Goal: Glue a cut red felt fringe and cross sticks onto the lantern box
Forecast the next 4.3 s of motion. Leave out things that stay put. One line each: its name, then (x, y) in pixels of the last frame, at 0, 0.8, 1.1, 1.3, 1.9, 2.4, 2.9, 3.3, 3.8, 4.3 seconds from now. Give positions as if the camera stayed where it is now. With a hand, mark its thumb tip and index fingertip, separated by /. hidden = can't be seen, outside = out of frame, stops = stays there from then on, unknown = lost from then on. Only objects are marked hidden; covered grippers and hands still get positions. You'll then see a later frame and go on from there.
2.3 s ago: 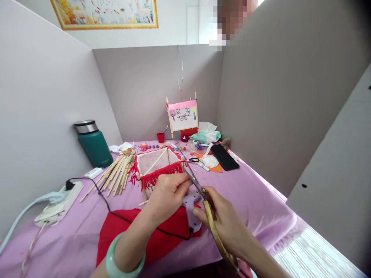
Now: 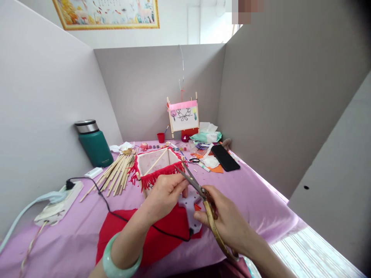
large gold-handled scissors: (206, 200) (207, 202) (216, 193) (215, 195) (209, 199) (211, 200) (213, 198) (214, 198) (215, 200) (217, 201)
thin wooden stick: (167, 190) (169, 190) (175, 191) (170, 189) (166, 189) stops
left hand: (188, 181)/(187, 197) (189, 181)/(188, 195) (193, 181)/(194, 193) (188, 178)/(192, 186) (184, 178)/(184, 194) (186, 178)/(183, 196) (185, 179)/(189, 186) (186, 178)/(186, 192) (186, 180)/(190, 188) (188, 182)/(191, 190)
right hand: (196, 213)/(200, 199) (196, 207)/(201, 202) (201, 197)/(206, 191) (202, 204)/(206, 190) (199, 211)/(205, 193) (201, 207)/(206, 198) (204, 209)/(206, 189) (203, 208)/(206, 192) (203, 213)/(205, 193) (207, 215)/(208, 197)

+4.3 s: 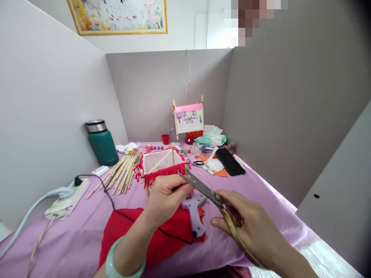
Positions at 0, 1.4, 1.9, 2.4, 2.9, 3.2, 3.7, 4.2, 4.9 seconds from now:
large gold-handled scissors: (223, 205) (227, 182) stops
thin wooden stick: (173, 190) (150, 158) (161, 143) (159, 148) (161, 151) (165, 156) (167, 158) (167, 158) (168, 156)
lantern box with red fringe: (165, 170) (165, 170) (165, 170) (163, 178) stops
left hand: (194, 184)/(196, 192) (165, 157)/(177, 157) (176, 141)/(181, 145) (173, 147)/(176, 151) (175, 151)/(178, 155) (179, 158)/(179, 161) (179, 162)/(180, 164) (178, 162)/(181, 164) (180, 158)/(181, 159)
right hand: (212, 219)/(213, 200) (220, 177)/(219, 176) (187, 181)/(186, 180) (186, 182)/(188, 185) (184, 182)/(186, 185) (183, 181)/(187, 185) (184, 181)/(187, 185) (184, 181)/(186, 183) (187, 175)/(188, 177)

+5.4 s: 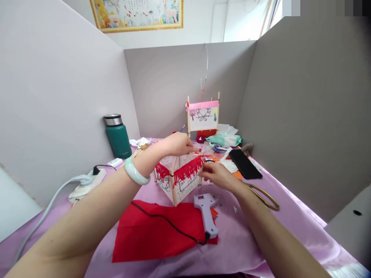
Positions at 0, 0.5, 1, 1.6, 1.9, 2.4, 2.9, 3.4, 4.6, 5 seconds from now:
large gold-handled scissors: (246, 185) (246, 185) (246, 185) (246, 185) (246, 185) (246, 185) (246, 185) (242, 183) (287, 205) (254, 220)
thin wooden stick: (181, 151) (181, 155) (184, 155) (183, 155) (183, 155) (185, 154) (185, 154) (190, 140) (201, 195) (196, 193)
lantern box with red fringe: (178, 175) (179, 175) (179, 175) (179, 175) (179, 174) (179, 175) (179, 175) (178, 167) stops
left hand: (194, 150)/(189, 155) (185, 157)/(188, 156) (183, 157)/(189, 157) (183, 156)/(187, 158) (183, 156)/(186, 158) (191, 154)/(193, 155) (191, 154)/(192, 156) (204, 138)/(210, 141) (224, 189)/(222, 194) (221, 188)/(223, 192)
right hand: (200, 174)/(201, 176) (200, 174)/(202, 177) (201, 174)/(201, 176) (201, 174)/(202, 177) (200, 174)/(199, 176) (201, 174)/(200, 176) (200, 174)/(199, 176) (240, 188)/(240, 187) (276, 204)/(259, 183) (229, 242)/(228, 200)

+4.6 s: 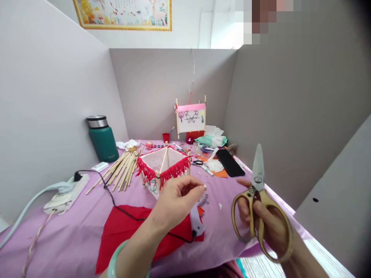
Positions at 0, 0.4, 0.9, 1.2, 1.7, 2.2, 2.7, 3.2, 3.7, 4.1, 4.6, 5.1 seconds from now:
large gold-handled scissors: (259, 198) (226, 214) (220, 212) (218, 211) (217, 213) (217, 212) (217, 210) (216, 210) (216, 210) (216, 209) stops
thin wooden stick: (187, 195) (182, 193) (179, 195) (179, 193) (177, 193) (177, 191) (177, 193) (177, 193) (178, 193) (178, 190) (178, 189) (179, 193)
left hand: (207, 188)/(206, 193) (204, 187)/(206, 191) (201, 190)/(206, 195) (199, 189)/(204, 195) (198, 189)/(203, 194) (198, 186)/(203, 192) (197, 186)/(198, 198) (199, 187)/(201, 197) (199, 187)/(202, 197) (198, 183)/(201, 191) (198, 182)/(203, 186) (199, 186)/(200, 197)
right hand: (252, 199)/(240, 180) (211, 237)/(212, 198) (206, 228)/(209, 196) (205, 227)/(207, 196) (201, 231)/(206, 195) (202, 223)/(207, 195) (201, 228)/(207, 188) (200, 226)/(206, 188) (202, 225)/(206, 188) (202, 217)/(203, 202) (203, 214)/(205, 194) (203, 215)/(204, 198)

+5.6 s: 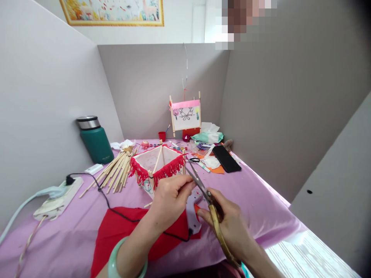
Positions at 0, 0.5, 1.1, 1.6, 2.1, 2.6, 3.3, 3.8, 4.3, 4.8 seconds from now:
left hand: (194, 183)/(197, 189) (194, 186)/(194, 199) (191, 179)/(189, 191) (195, 184)/(195, 194) (194, 181)/(195, 192) (193, 179)/(195, 188) (192, 182)/(193, 192) (192, 180)/(192, 192) (195, 180)/(193, 194) (195, 184)/(199, 189)

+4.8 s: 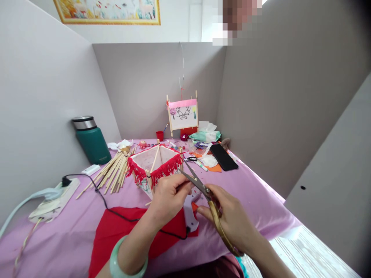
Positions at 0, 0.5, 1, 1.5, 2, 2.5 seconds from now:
large gold-handled scissors: (210, 198) (212, 203) (214, 199) (214, 201) (217, 204) (218, 200)
right hand: (200, 208)/(202, 192) (201, 207)/(204, 202) (202, 208)/(204, 190) (201, 213)/(203, 192) (205, 212)/(208, 204) (205, 212)/(207, 192)

